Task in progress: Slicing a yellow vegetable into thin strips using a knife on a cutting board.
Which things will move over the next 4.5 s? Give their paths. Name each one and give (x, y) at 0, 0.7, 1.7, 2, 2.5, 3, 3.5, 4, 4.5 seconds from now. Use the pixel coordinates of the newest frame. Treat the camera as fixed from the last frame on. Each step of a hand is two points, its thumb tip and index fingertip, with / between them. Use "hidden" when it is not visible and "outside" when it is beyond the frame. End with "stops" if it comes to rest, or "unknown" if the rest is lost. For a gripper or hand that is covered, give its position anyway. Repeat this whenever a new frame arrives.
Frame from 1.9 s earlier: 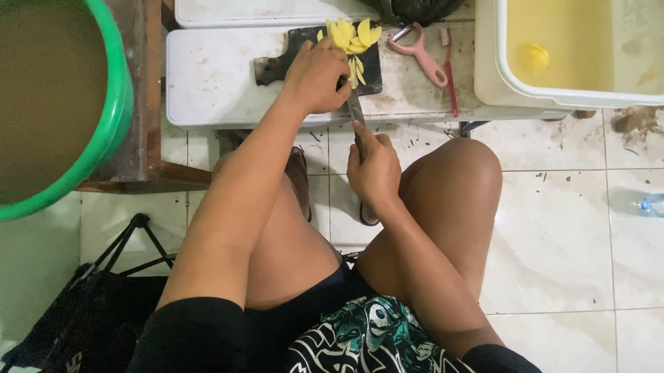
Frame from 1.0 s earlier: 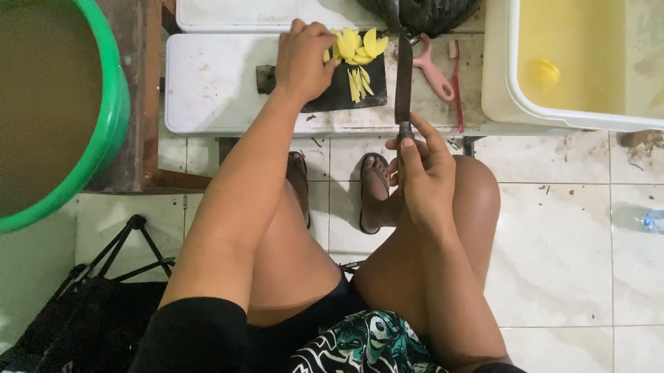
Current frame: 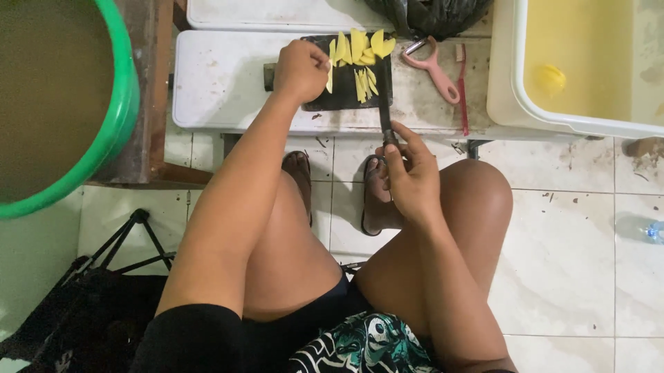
kitchen knife: (385, 112) (339, 115) (334, 116) (333, 113) (333, 112) (338, 127) (332, 115) stops
left hand: (321, 68)/(324, 68) (315, 76)/(315, 80) (311, 85)/(309, 84) (308, 84)/(310, 86) (310, 85)/(308, 85) (308, 85)/(312, 85) (305, 83)/(308, 84) stops
right hand: (390, 151)/(392, 125) (345, 149)/(346, 125) (338, 150)/(339, 124) (337, 149)/(338, 125) (339, 144)/(337, 123) (343, 165)/(344, 143) (337, 150)/(339, 128) stops

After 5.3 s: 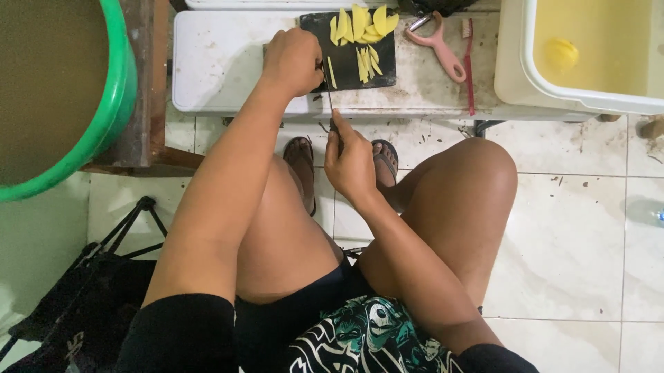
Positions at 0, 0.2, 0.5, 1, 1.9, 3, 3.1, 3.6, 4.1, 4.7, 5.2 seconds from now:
left hand: (306, 69)/(307, 71) (306, 68)/(308, 69) (307, 69)/(305, 70) (306, 66)/(309, 70) (306, 71)/(308, 73) (304, 56)/(308, 55) (304, 52)/(308, 53) (305, 55)/(307, 56) (304, 56)/(307, 58) (309, 64)/(311, 62) (315, 66)/(312, 60)

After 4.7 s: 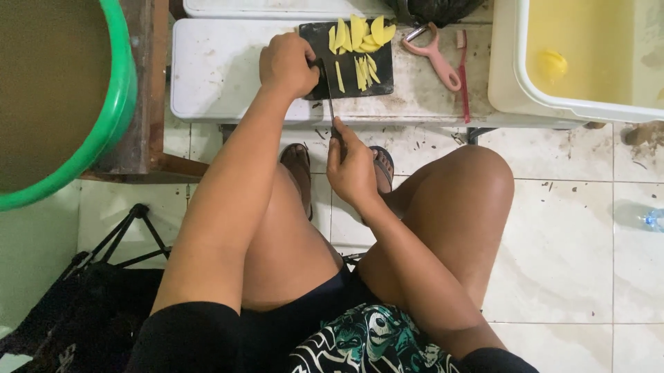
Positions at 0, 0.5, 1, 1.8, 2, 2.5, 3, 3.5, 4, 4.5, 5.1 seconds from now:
kitchen knife: (331, 108) (332, 108) (349, 122) (350, 119) (364, 115) (371, 115) (368, 112) (393, 118) (385, 118) (381, 120) (378, 116)
yellow vegetable slice: (332, 39) (332, 39) (332, 39) (332, 39) (332, 39) (334, 46) (335, 51) (337, 55) (342, 50) (339, 51) (341, 61)
left hand: (307, 68)/(308, 66) (311, 70)/(308, 64) (313, 71)/(308, 62) (315, 51)/(321, 45) (330, 53)/(334, 45) (364, 79)/(361, 76) (363, 50)/(367, 48) (333, 62)/(331, 50) (325, 60)/(336, 28) (327, 61)/(337, 25) (323, 59)/(327, 61)
right hand: (336, 144)/(338, 124) (337, 147)/(340, 125) (356, 161)/(357, 139) (358, 161)/(358, 138) (367, 164)/(369, 138) (373, 162)/(375, 132) (369, 161)/(371, 134) (393, 159)/(396, 128) (386, 165)/(388, 131) (384, 169)/(386, 135) (381, 160)/(381, 128)

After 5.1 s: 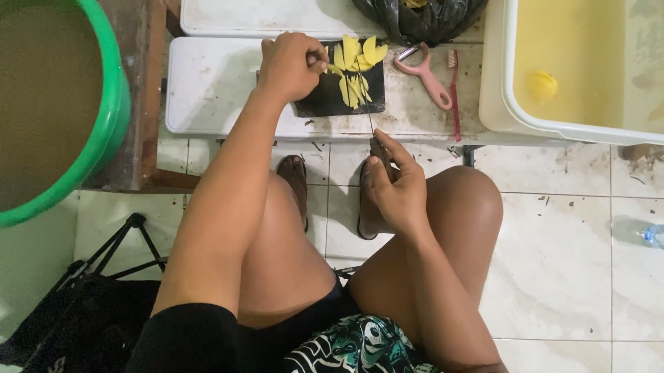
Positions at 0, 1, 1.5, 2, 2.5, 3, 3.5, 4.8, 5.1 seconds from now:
kitchen knife: (370, 122) (343, 127) (338, 127) (336, 128) (333, 124) (330, 125) (322, 117) (320, 114) (325, 126)
yellow vegetable slice: (334, 69) (328, 80) (326, 79) (327, 85) (323, 87) (316, 88) stops
left hand: (318, 66)/(322, 68) (313, 87)/(321, 81) (321, 87)/(323, 87) (315, 88)/(320, 83) (310, 86)/(317, 85) (300, 89)/(307, 87) (293, 87)/(301, 88) (292, 85)/(300, 86) (295, 84)/(306, 80)
right hand: (373, 164)/(374, 134) (347, 163)/(348, 141) (343, 165)/(344, 142) (341, 168)/(342, 142) (341, 169)/(338, 142) (337, 165)/(336, 138) (329, 156)/(328, 129) (328, 150)/(326, 125) (334, 164)/(333, 141)

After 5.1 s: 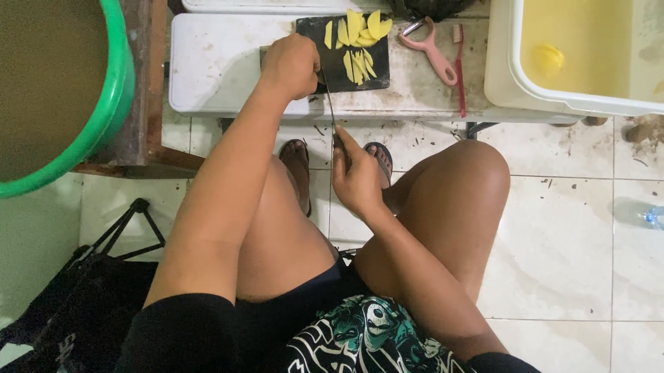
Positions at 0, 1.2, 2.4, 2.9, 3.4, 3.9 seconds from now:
kitchen knife: (332, 116) (350, 105) (327, 106) (326, 103) (339, 109) (328, 107)
left hand: (301, 74)/(312, 70) (327, 79)/(343, 69) (303, 77)/(304, 78) (297, 77)/(305, 76) (302, 76)/(309, 80) (304, 77)/(307, 76)
right hand: (341, 154)/(340, 130) (353, 144)/(353, 115) (334, 141)/(334, 117) (331, 137)/(331, 113) (343, 147)/(345, 124) (332, 144)/(333, 119)

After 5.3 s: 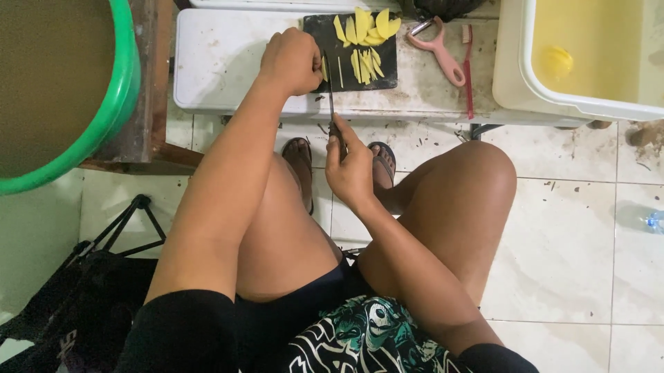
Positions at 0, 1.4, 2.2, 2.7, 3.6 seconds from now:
kitchen knife: (331, 103) (333, 108) (358, 104) (355, 110) (383, 94)
left hand: (304, 71)/(308, 74) (302, 61)/(304, 68) (324, 64)/(344, 66) (345, 74)/(345, 75) (320, 54)/(340, 39)
right hand: (335, 142)/(336, 118) (339, 148)/(338, 125) (360, 148)/(360, 122) (357, 148)/(356, 122) (387, 137)/(389, 108)

